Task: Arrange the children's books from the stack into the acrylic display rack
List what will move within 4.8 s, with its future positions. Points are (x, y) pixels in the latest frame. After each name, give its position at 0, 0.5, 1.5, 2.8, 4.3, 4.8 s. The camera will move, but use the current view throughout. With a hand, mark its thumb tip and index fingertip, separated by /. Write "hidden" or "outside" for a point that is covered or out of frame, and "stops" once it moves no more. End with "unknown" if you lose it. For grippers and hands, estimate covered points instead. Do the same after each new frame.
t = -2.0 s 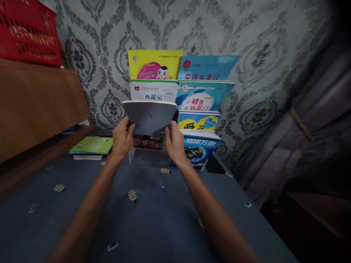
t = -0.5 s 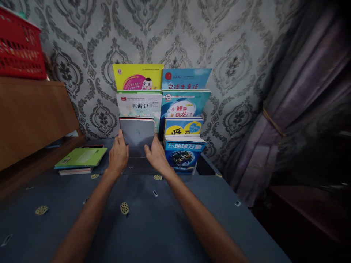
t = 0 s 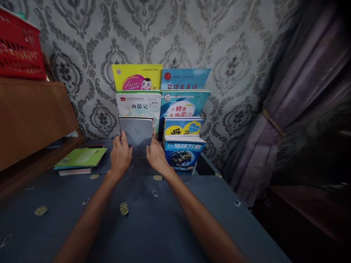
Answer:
left hand: (130, 146)/(124, 131) (131, 146)/(125, 131) (131, 146)/(130, 133) (130, 145)/(129, 133) (98, 141)/(94, 134) (102, 168)/(91, 160)
right hand: (148, 146)/(152, 134) (150, 145)/(151, 134) (145, 145)/(140, 139) (142, 148)/(139, 146) outside unknown

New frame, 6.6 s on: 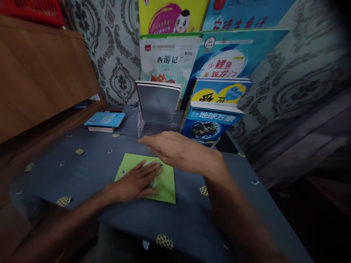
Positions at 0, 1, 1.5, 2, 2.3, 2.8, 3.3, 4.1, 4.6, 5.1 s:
green paperback with guitar boy cover: (146, 178) (146, 176) (144, 178) (148, 177) (149, 176) (146, 176) (147, 176) (147, 177) (147, 167) (149, 156)
left hand: (156, 193)/(163, 172) (137, 150)/(141, 144) (136, 149)/(139, 144) (156, 166)/(160, 159) (159, 170)/(166, 168) (167, 205)/(177, 198) (161, 206)/(168, 185) (139, 199)/(145, 173) (138, 179)/(141, 180) (134, 143)/(131, 151)
right hand: (151, 150)/(142, 150) (121, 188)/(114, 177) (152, 169)/(145, 160) (165, 162)/(155, 162) (167, 163)/(155, 162) (166, 163)/(154, 161) (165, 164)/(154, 161) (164, 165)/(153, 161) (165, 158)/(155, 164) (169, 155)/(164, 152)

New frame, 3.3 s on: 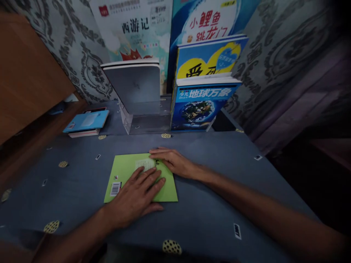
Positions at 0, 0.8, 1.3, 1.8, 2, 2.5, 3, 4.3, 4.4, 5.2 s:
green paperback with guitar boy cover: (141, 177) (142, 178) (138, 168) (134, 159) (142, 167) (144, 176) (144, 176) (144, 173) (144, 174) (131, 176)
left hand: (162, 208)/(166, 182) (136, 205)/(139, 174) (128, 187)/(134, 185) (108, 148)/(112, 157) (122, 156)/(122, 161) (125, 156)/(126, 157) (124, 161)/(130, 156) (160, 202)/(172, 193) (162, 210)/(172, 202) (160, 168)/(154, 164)
right hand: (160, 159)/(147, 158) (159, 161)/(146, 158) (156, 155)/(148, 161) (158, 152)/(153, 148) (158, 150)/(156, 153) (153, 161)/(165, 166) (126, 163)/(119, 150) (162, 148)/(153, 143) (162, 148)/(153, 144) (170, 146)/(162, 145)

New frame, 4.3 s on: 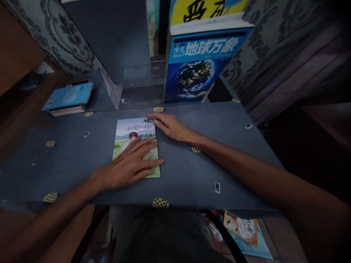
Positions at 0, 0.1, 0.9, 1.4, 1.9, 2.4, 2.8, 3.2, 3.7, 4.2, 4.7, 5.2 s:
green paperback with guitar boy cover: (136, 147) (136, 147) (123, 150) (125, 148) (125, 147) (125, 148) (125, 148) (124, 149) (128, 148) (125, 142) stops
left hand: (151, 170)/(163, 163) (153, 177)/(163, 170) (152, 141)/(146, 138) (151, 137)/(145, 141) (151, 137)/(145, 140) (149, 137)/(146, 140) (150, 137)/(146, 140) (147, 140)/(147, 140) (120, 154)/(125, 137) (129, 160)/(131, 144) (132, 168)/(139, 158) (131, 168)/(137, 159)
right hand: (154, 121)/(144, 117) (154, 121)/(144, 118) (162, 118)/(154, 117) (164, 120)/(155, 118) (164, 121)/(154, 119) (164, 120)/(155, 118) (166, 119)/(156, 118) (157, 139)/(152, 141) (148, 133)/(146, 131) (143, 123)/(140, 118) (142, 126)/(140, 122) (139, 137)/(137, 135)

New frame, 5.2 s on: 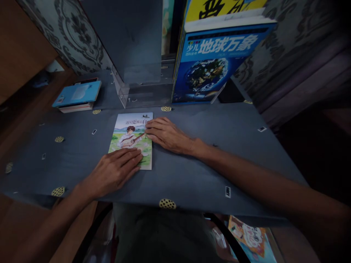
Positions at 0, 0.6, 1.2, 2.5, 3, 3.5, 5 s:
green paperback with guitar boy cover: (131, 140) (131, 140) (132, 143) (138, 120) (143, 109) (144, 110) (141, 111)
left hand: (138, 166)/(145, 158) (128, 154)/(133, 151) (127, 137)/(129, 126) (105, 77)/(119, 90) (112, 92)/(131, 104) (115, 95)/(133, 106) (130, 99)/(133, 101)
right hand: (146, 136)/(144, 134) (139, 193)/(141, 184) (142, 131)/(141, 120) (152, 99)/(148, 105) (157, 104)/(151, 106) (157, 104)/(151, 101) (153, 109)/(150, 101)

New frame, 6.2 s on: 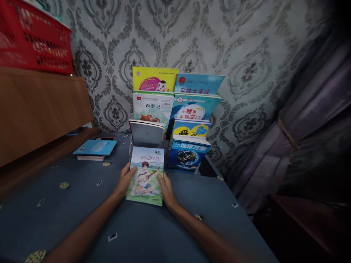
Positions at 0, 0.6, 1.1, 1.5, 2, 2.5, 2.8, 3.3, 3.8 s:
green paperback with guitar boy cover: (146, 175) (145, 175) (145, 174) (143, 168) (144, 160) (142, 160) (138, 163) (137, 160) (146, 148)
left hand: (138, 166)/(139, 164) (138, 171)/(138, 162) (141, 170)/(140, 163) (140, 166)/(138, 158) (139, 160)/(137, 151) (135, 163)/(137, 159) (134, 171)/(134, 170) (137, 168)/(132, 169) (141, 153)/(139, 149)
right hand: (158, 173)/(151, 169) (156, 172)/(151, 174) (156, 171)/(151, 175) (155, 165)/(150, 169) (154, 161)/(150, 163) (151, 166)/(150, 167) (150, 172)/(149, 173) (150, 171)/(149, 168) (157, 160)/(155, 159)

